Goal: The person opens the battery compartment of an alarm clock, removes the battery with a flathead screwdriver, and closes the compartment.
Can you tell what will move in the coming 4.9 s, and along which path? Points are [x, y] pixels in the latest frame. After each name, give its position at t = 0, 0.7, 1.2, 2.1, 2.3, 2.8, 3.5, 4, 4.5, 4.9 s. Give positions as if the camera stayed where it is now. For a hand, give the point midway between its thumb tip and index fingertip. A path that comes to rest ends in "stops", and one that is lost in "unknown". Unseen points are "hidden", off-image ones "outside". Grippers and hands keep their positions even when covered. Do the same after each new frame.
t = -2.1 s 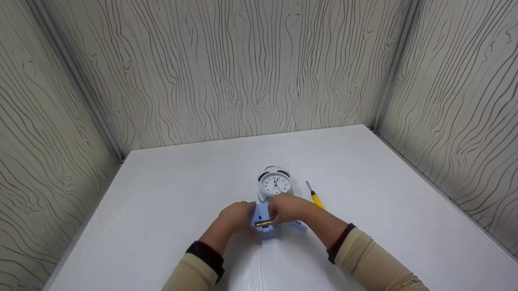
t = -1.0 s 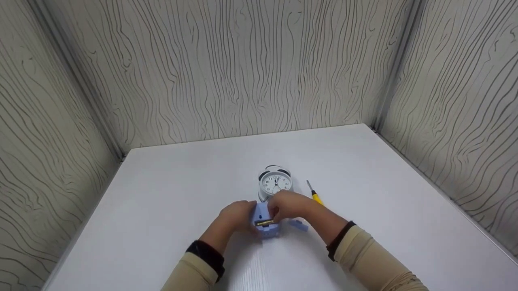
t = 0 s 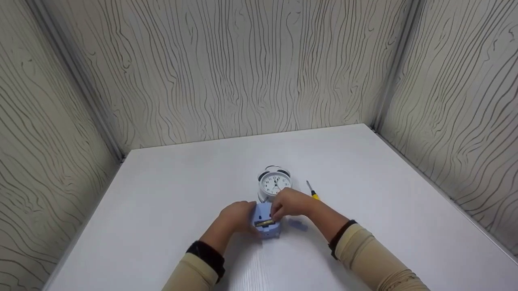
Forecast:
black and gold battery: [265, 223] [265, 223] [265, 223] [265, 222] [264, 222] [264, 223] [265, 221] [284, 189] [307, 186] [303, 196]
right hand: [278, 227] [279, 226] [278, 227] [279, 228] [279, 227] [279, 229] [281, 225] [298, 199] [319, 197] [316, 205]

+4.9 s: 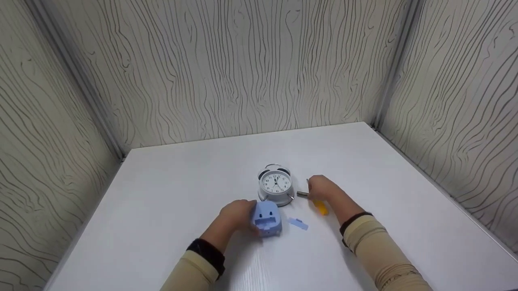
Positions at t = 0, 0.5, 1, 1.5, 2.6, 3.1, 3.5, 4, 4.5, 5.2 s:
right hand: [316, 203] [315, 204] [312, 203] [304, 206] [300, 226] [300, 225] [303, 224] [305, 223] [304, 216] [307, 225]

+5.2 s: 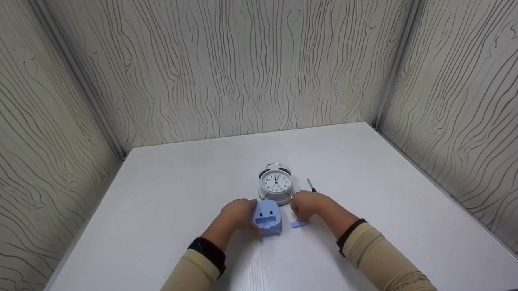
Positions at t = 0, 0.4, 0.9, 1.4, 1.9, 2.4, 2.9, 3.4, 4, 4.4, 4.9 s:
blue battery cover: [300, 223] [299, 221] [299, 217] [292, 201] [273, 199] [266, 219] [263, 222] stops
right hand: [307, 224] [305, 221] [307, 220] [294, 208] [283, 207] [277, 222] [275, 229] [272, 229] stops

